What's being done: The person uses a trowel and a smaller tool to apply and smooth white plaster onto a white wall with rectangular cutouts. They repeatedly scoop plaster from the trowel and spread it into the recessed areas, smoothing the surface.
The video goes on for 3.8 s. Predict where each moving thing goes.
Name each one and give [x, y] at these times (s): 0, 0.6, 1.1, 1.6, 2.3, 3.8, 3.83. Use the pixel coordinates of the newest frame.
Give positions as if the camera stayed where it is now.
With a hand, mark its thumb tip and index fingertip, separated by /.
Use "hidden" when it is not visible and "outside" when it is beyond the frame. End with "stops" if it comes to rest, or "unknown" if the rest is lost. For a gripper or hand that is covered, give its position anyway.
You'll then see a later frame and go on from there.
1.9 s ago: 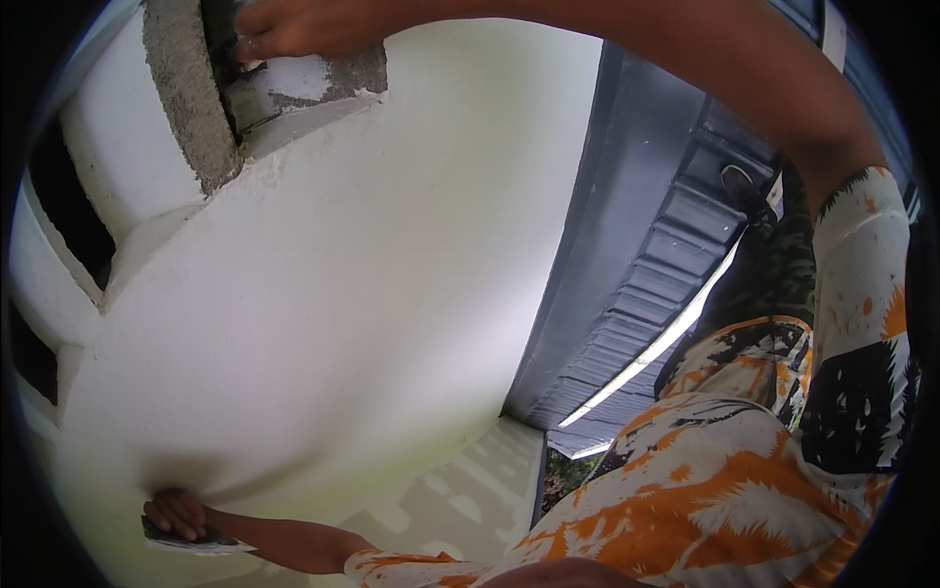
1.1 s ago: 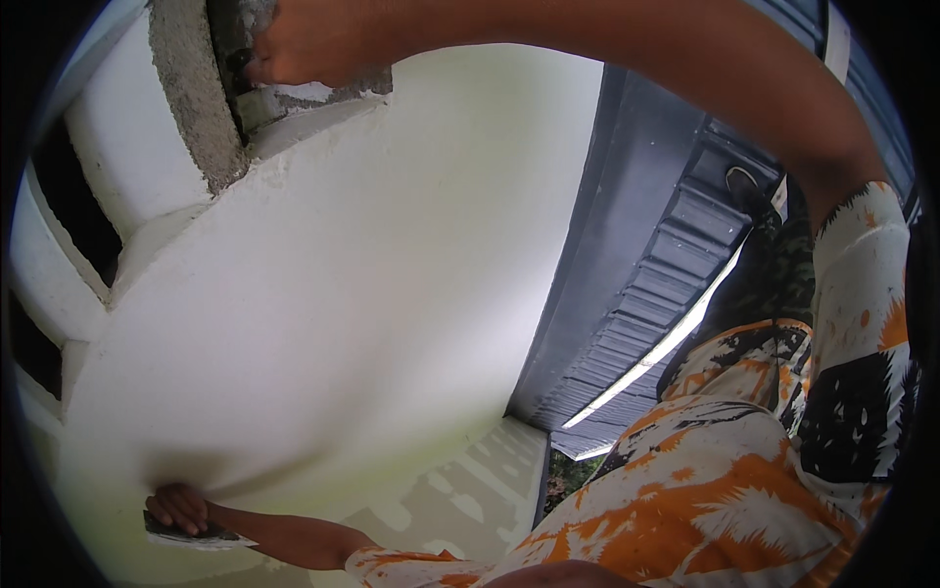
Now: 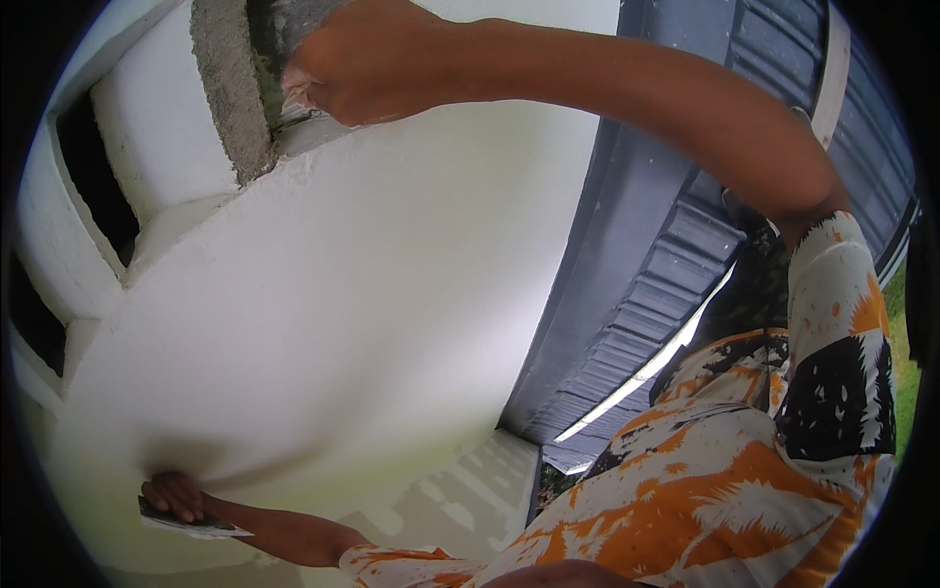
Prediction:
flat metal trowel plate with plaster: [191, 523] [191, 525] [194, 518] [198, 509] [199, 495] stops
small putty knife: [294, 100] [315, 121] [331, 92] [331, 80] [375, 87] [415, 66] [432, 70]
left hand: [149, 506]/[163, 504] [160, 516]/[164, 505] [185, 516]/[167, 495] [174, 504]/[169, 486] [160, 480]/[170, 472] stops
right hand: [318, 93]/[308, 101] [349, 109]/[328, 121] [346, 79]/[328, 74] [373, 74]/[322, 79] [424, 68]/[379, 86] [465, 48]/[409, 67] [472, 48]/[416, 66]

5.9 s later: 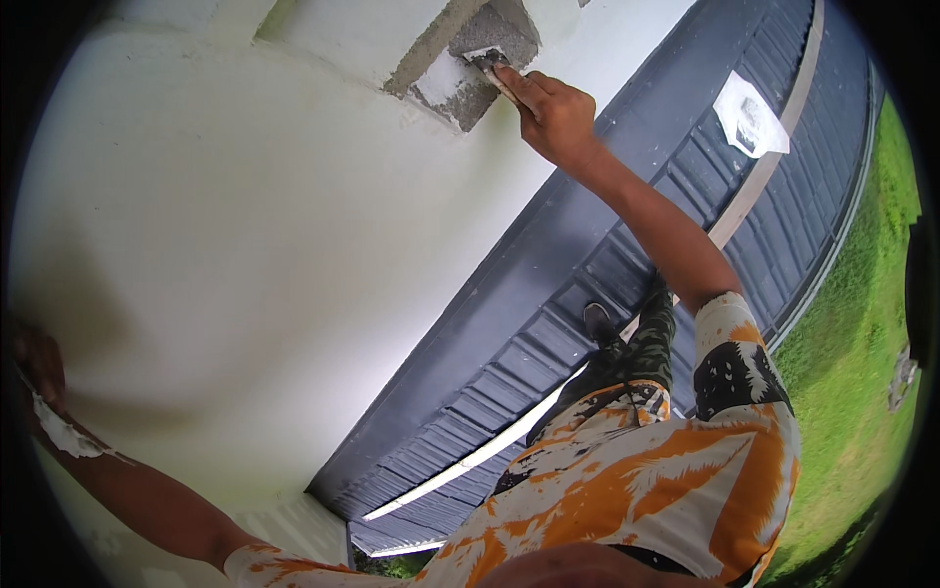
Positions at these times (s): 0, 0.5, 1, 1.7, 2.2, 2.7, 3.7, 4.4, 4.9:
flat metal trowel plate with plaster: hidden hidden [46, 383] [321, 241] [383, 265] [443, 233] [385, 305] [61, 399] hidden
small putty knife: [495, 73] [476, 81] [486, 107] [513, 260] [498, 311] [497, 226] [555, 267] [471, 49] [459, 38]
right hand: [517, 94]/[494, 66] [511, 108]/[479, 88] [516, 135]/[490, 115] [577, 280]/[539, 254] [617, 307]/[525, 333] [548, 248]/[469, 228] [605, 217]/[556, 231] [498, 65]/[480, 46] [486, 65]/[484, 63]

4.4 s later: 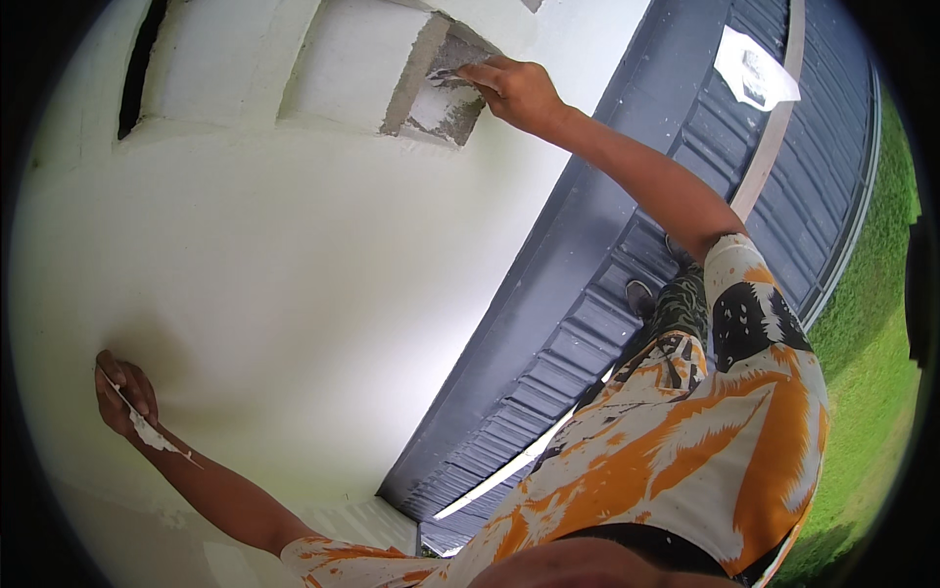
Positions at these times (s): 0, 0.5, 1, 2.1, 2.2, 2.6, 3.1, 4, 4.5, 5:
flat metal trowel plate with plaster: [141, 422] [136, 489] [129, 476] stops
small putty knife: [452, 76] [439, 69] [430, 57] [418, 66] [420, 58] [422, 61] [413, 73] [414, 88] [424, 75] [418, 95]
left hand: [106, 386]/[118, 373] [123, 482]/[109, 447] [117, 474]/[105, 435] [82, 447]/[103, 444] [80, 445]/[101, 441] [78, 440]/[96, 437] [88, 453]/[100, 437] [107, 469]/[97, 429] [102, 463]/[99, 436] [113, 478]/[94, 433]
right hand: [480, 84]/[460, 71] [469, 87]/[468, 85] [453, 75]/[453, 75] [438, 87]/[441, 88] [437, 83]/[441, 85] [436, 79]/[438, 81] [439, 82]/[438, 84] [443, 115]/[436, 112] [450, 107]/[448, 105] [445, 113]/[450, 114]

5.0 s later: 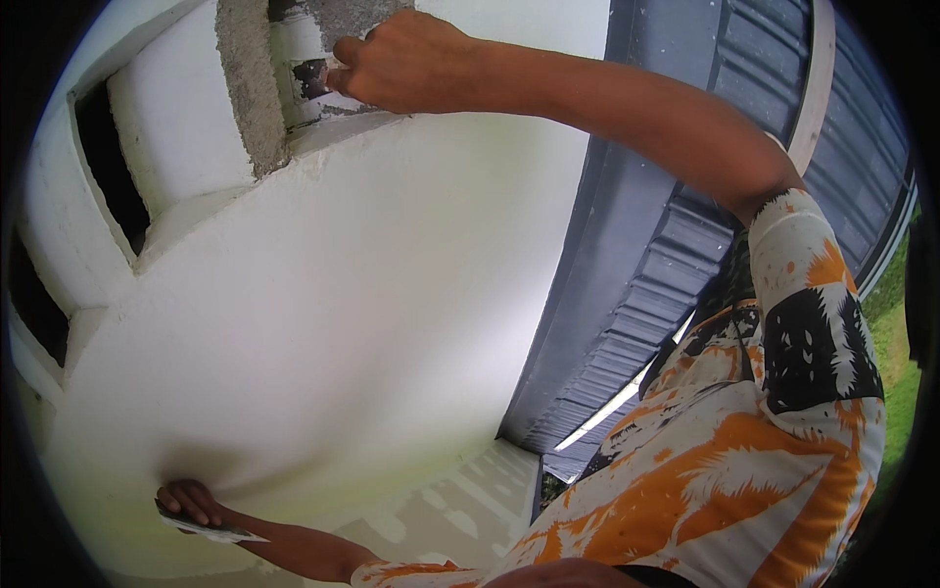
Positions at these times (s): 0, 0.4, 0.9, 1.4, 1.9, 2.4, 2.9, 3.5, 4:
flat metal trowel plate with plaster: [207, 528] [209, 526] [210, 528] [207, 524] [209, 526] [210, 524] [216, 516] [214, 413] [422, 296]
small putty knife: [316, 78] [315, 80] [304, 72] [289, 20] [307, 20] [304, 12] [345, 23] [449, 75] [361, 361]
left hand: [198, 530]/[175, 503] [203, 528]/[177, 503] [197, 522]/[180, 505] [198, 522]/[176, 501] [199, 525]/[180, 502] [182, 515]/[179, 500] [180, 501]/[182, 489] [189, 407]/[186, 382] [386, 318]/[385, 282]
right hand: [364, 77]/[369, 75] [375, 83]/[354, 83] [353, 71]/[354, 68] [333, 27]/[329, 23] [337, 26]/[341, 19] [346, 21]/[351, 17] [377, 18]/[390, 10] [485, 59]/[469, 70] [448, 350]/[347, 370]

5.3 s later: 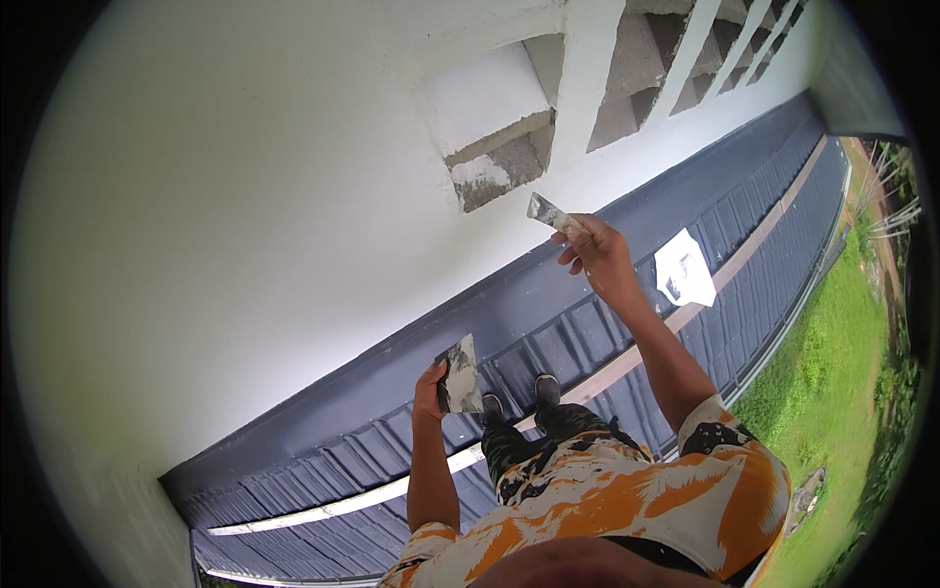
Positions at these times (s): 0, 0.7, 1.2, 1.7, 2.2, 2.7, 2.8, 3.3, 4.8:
flat metal trowel plate with plaster: [460, 378] [492, 438] stops
small putty knife: [557, 218] [536, 127] [524, 128] [518, 126] [512, 121] hidden hidden hidden [517, 143]
left hand: [445, 364]/[455, 357] [475, 435]/[477, 432] stops
right hand: [570, 229]/[559, 222] [548, 146]/[541, 130] [540, 146]/[534, 131] [513, 136]/[517, 123] [516, 129]/[519, 124] [517, 119]/[521, 124] [520, 119]/[525, 125] [513, 133]/[515, 129] [535, 150]/[526, 136]

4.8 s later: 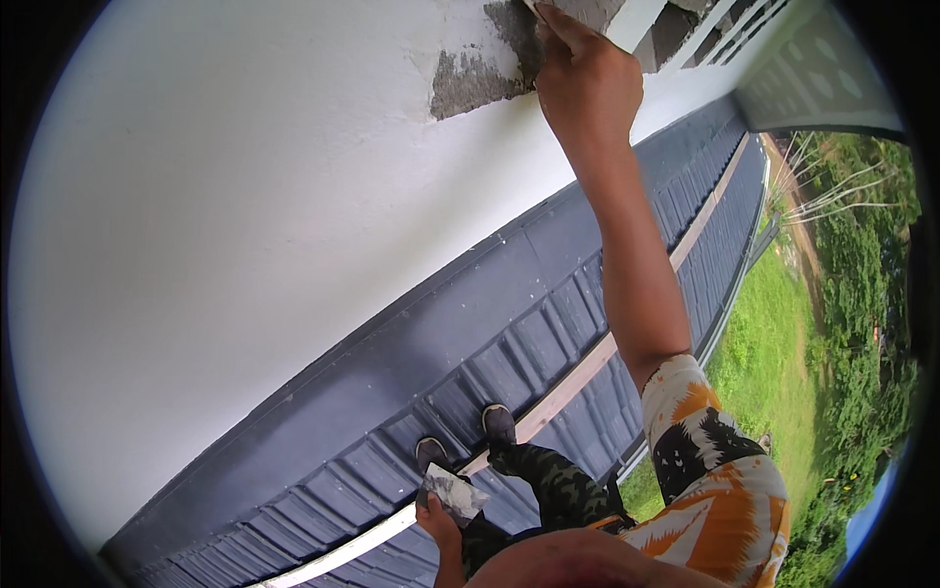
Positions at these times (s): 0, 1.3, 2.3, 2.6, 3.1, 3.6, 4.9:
flat metal trowel plate with plaster: [454, 494] [455, 488] [453, 487] [452, 487] [452, 488] [445, 503] [416, 525]
small putty knife: [533, 9] outside outside [550, 11] [540, 16] [530, 21] [674, 357]
left hand: [431, 497]/[434, 490] [432, 491]/[434, 483] [428, 492]/[433, 485] [427, 493]/[432, 486] [427, 492]/[428, 485] [417, 508]/[422, 492] [339, 541]/[339, 483]
right hand: [566, 23]/outside [575, 16]/outside [568, 14]/outside [575, 48]/[563, 15] [553, 18]/outside [572, 62]/[551, 33] [708, 331]/[689, 356]

